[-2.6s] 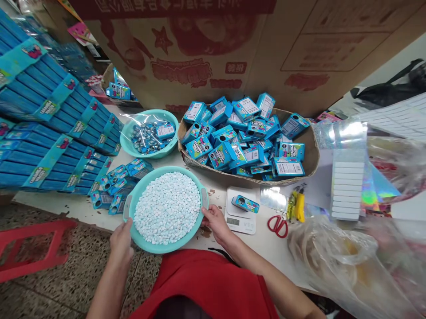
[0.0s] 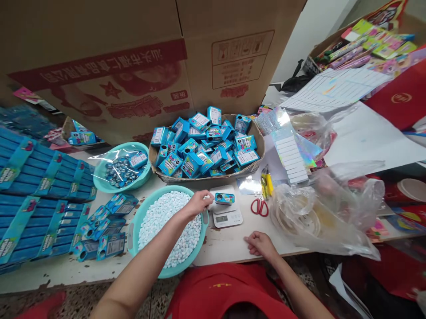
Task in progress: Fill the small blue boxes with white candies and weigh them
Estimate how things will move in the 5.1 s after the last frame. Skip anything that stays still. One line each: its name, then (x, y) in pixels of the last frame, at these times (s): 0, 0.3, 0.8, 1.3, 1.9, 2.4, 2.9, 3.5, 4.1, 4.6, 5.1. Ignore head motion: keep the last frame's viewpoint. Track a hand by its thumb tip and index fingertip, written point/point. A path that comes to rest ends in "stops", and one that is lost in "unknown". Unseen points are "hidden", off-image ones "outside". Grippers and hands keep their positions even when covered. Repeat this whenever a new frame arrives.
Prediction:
small blue candy box: (247, 158) (247, 158) (247, 158) (247, 158) (247, 158) (247, 158) (247, 158) (243, 155) (263, 161) (276, 231) (265, 234)
left hand: (215, 199)/(214, 200) (215, 199)/(220, 197) (216, 198)/(221, 194) (203, 203)/(201, 200) (189, 215)/(189, 213) (218, 199)/(223, 196) (182, 209)/(185, 207) (216, 200)/(221, 197) (209, 193)/(213, 192) (199, 199)/(201, 199) (226, 203)/(230, 194)
right hand: (243, 236)/(250, 241) (243, 235)/(250, 241) (244, 236)/(251, 242) (245, 235)/(251, 241) (245, 234)/(251, 241) (244, 235)/(250, 242) (248, 168)/(254, 157) (239, 162)/(243, 149) (269, 168)/(265, 158) (283, 227)/(276, 220) (263, 234)/(265, 230)

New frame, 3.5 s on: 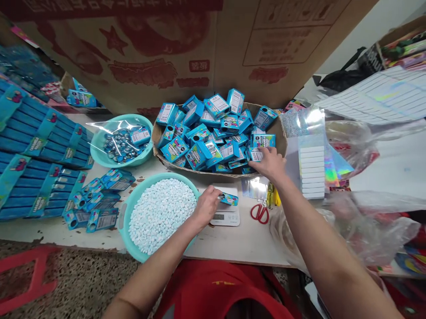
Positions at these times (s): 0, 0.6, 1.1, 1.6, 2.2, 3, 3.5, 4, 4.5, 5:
small blue candy box: (228, 199) (228, 199) (228, 199) (232, 198) (117, 183) (122, 192) stops
small blue candy box: (257, 155) (284, 170) (275, 246) (262, 245) (250, 211) (227, 194) (227, 194) (222, 191) (203, 212) (206, 217)
left hand: (216, 198)/(222, 195) (211, 190)/(215, 189) (198, 194)/(200, 193) (226, 203)/(232, 193) (125, 184)/(117, 178) (149, 208)/(148, 203) (168, 202)/(169, 196) (159, 210)/(162, 204) (192, 221)/(188, 203) (176, 217)/(178, 205)
right hand: (250, 161)/(258, 148) (290, 180)/(286, 166) (285, 245)/(276, 232) (261, 246)/(262, 240) (248, 214)/(257, 207) (247, 225)/(254, 216) (246, 219)/(250, 213) (222, 192)/(222, 185) (210, 213)/(215, 203) (201, 216)/(205, 206)

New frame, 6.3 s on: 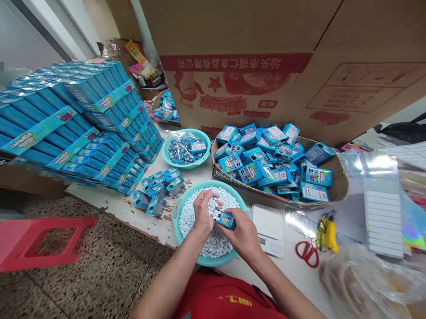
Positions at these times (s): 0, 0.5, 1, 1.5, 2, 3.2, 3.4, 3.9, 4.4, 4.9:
small blue candy box: (226, 220) (225, 213) (228, 212) (227, 211) (248, 215) (224, 219) (225, 214) (228, 210) (226, 207) (224, 208)
left hand: (212, 189)/(212, 195) (215, 182)/(216, 190) (218, 182)/(220, 189) (217, 180)/(219, 183) (225, 201)/(224, 197) (212, 188)/(209, 192) (212, 186)/(211, 192) (213, 182)/(214, 193) (210, 180)/(217, 189) (211, 185)/(216, 187)
right hand: (222, 222)/(224, 212) (222, 218)/(222, 209) (223, 216)/(225, 207) (222, 214)/(225, 202) (242, 219)/(247, 211) (221, 221)/(224, 212) (222, 219)/(224, 210) (223, 214)/(227, 206) (222, 213)/(226, 205) (221, 211)/(225, 203)

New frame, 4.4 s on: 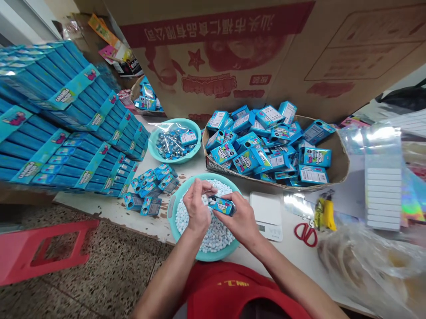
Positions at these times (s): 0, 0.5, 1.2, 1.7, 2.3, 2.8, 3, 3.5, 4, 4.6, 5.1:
small blue candy box: (221, 206) (219, 207) (234, 209) (278, 207) (272, 210) stops
small blue candy box: (246, 161) (246, 161) (246, 161) (246, 161) (246, 161) (249, 161) (252, 175) (223, 232) (234, 255) (238, 224) (221, 218)
left hand: (200, 180)/(209, 188) (201, 186)/(208, 187) (210, 192)/(213, 192) (217, 198)/(215, 202) (213, 200)/(214, 200) (208, 202)/(211, 202) (207, 202)/(205, 195) (222, 231)/(218, 215) (227, 206)/(221, 197) (213, 194)/(212, 200) (203, 188)/(206, 198)
right hand: (217, 212)/(221, 203) (216, 211)/(219, 202) (229, 214)/(235, 204) (275, 209)/(284, 203) (291, 213)/(296, 207) (252, 158)/(258, 150) (263, 173)/(258, 173) (239, 238)/(229, 224) (232, 255)/(234, 245) (232, 229)/(238, 220) (216, 221)/(218, 212)

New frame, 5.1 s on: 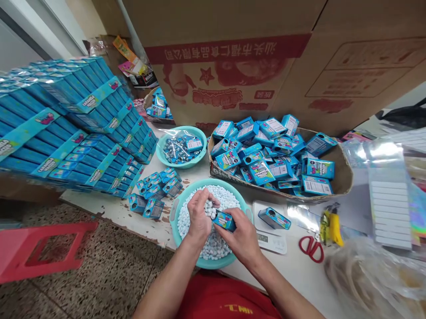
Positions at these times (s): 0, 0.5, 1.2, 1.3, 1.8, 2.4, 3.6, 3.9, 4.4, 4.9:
small blue candy box: (224, 220) (223, 217) (222, 218) (220, 217) (232, 237) (245, 227) (222, 217) (223, 217) (225, 222) (247, 229)
left hand: (208, 188)/(210, 198) (210, 188)/(210, 193) (210, 190)/(214, 192) (212, 190)/(215, 193) (222, 203)/(221, 197) (218, 202)/(216, 209) (208, 187)/(210, 194) (210, 188)/(211, 191) (204, 186)/(209, 185) (229, 213)/(224, 210)
right hand: (219, 223)/(221, 214) (217, 221)/(221, 212) (215, 221)/(219, 212) (213, 222)/(217, 211) (226, 245)/(231, 229) (240, 231)/(246, 222) (219, 223)/(221, 212) (219, 222)/(221, 211) (219, 227)/(224, 214) (243, 236)/(248, 224)

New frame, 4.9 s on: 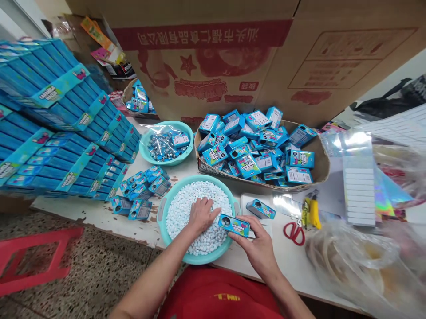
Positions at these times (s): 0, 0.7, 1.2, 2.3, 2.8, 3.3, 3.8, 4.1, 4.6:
small blue candy box: (261, 209) (261, 209) (261, 209) (261, 209) (249, 214) (228, 216) (265, 210) stops
small blue candy box: (234, 225) (209, 222) (210, 219) (255, 255) stops
left hand: (218, 209)/(213, 206) (189, 189)/(190, 199) (189, 186)/(191, 203) (190, 186)/(192, 195) (211, 181)/(212, 194) (208, 180)/(210, 194) (205, 201)/(203, 198) (203, 201)/(201, 201) (210, 200)/(208, 198)
right hand: (231, 231)/(235, 220) (202, 225)/(206, 213) (204, 225)/(208, 212) (267, 243)/(276, 233) (247, 217)/(251, 207) (223, 219)/(226, 209) (264, 210)/(268, 204) (278, 219)/(283, 211) (284, 241)/(285, 237)

